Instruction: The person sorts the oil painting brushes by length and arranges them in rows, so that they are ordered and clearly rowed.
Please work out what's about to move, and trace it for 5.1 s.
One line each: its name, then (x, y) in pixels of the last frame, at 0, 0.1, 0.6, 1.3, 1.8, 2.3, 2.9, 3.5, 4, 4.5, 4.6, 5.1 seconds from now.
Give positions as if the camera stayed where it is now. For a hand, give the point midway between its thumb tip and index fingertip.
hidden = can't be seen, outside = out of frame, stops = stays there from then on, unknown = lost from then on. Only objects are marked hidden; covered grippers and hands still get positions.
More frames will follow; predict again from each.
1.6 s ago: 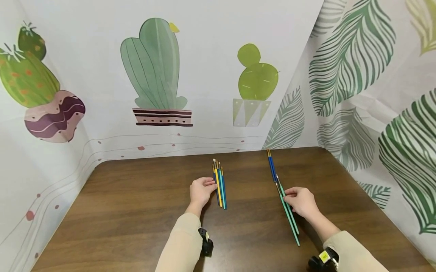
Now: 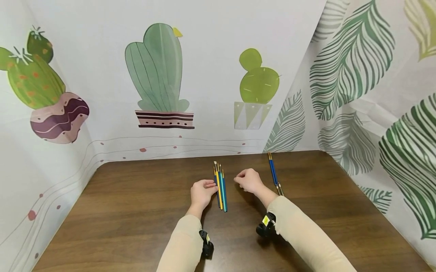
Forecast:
blue paintbrush: (225, 190) (225, 190) (225, 190) (225, 190) (225, 190) (229, 191) (245, 185) (260, 181) (268, 177) (276, 171) stops
right hand: (237, 180) (234, 180) (227, 179) (226, 179) (225, 181) (225, 183) (242, 176) (258, 171) (268, 168) (276, 164) stops

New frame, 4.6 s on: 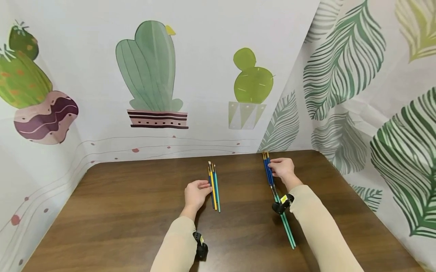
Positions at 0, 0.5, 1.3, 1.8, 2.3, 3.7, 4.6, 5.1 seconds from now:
right hand: (271, 163) (271, 162) (270, 163) (269, 161) (264, 164) (219, 183) (217, 179) (216, 181)

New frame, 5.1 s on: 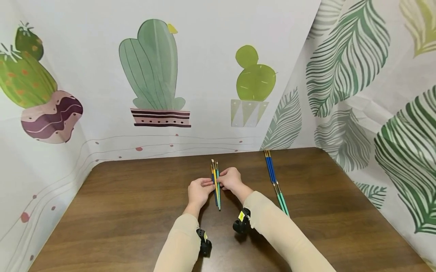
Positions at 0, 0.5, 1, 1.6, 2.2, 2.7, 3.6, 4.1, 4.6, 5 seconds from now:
mint green paintbrush: (218, 187) (225, 183) (235, 183) (249, 185) (264, 187) (274, 193) (292, 208) (294, 215) (296, 218) (296, 219)
right hand: (219, 179) (225, 176) (234, 175) (248, 176) (262, 178) (273, 183) (287, 197) (290, 203) stops

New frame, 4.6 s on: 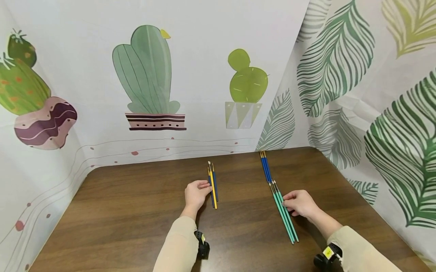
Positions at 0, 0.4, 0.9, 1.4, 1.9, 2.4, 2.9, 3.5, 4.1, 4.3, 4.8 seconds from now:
right hand: (285, 203) (285, 203) (282, 196) (270, 188) (253, 183) (239, 181) (226, 180) (218, 177) (217, 178) (216, 178) (214, 181)

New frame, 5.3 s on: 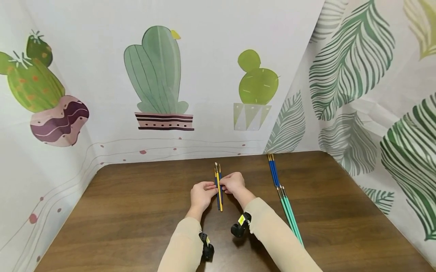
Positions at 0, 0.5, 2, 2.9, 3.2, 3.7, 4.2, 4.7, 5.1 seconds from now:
blue paintbrush: (221, 185) (222, 186) (246, 181) (262, 177) (266, 175) (273, 172) (276, 170) (274, 169) (272, 167)
right hand: (221, 182) (221, 181) (247, 176) (263, 173) (267, 170) (275, 168) (279, 167) stops

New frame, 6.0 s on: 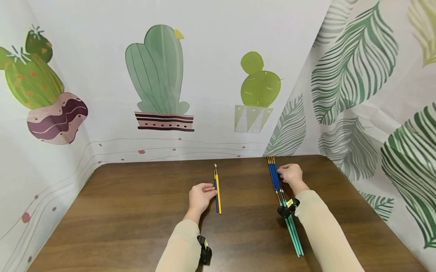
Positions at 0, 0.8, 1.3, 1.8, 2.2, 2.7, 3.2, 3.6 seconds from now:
right hand: (280, 170) (271, 169) (261, 173) (250, 178) (241, 181) (230, 183) (223, 183) (222, 183)

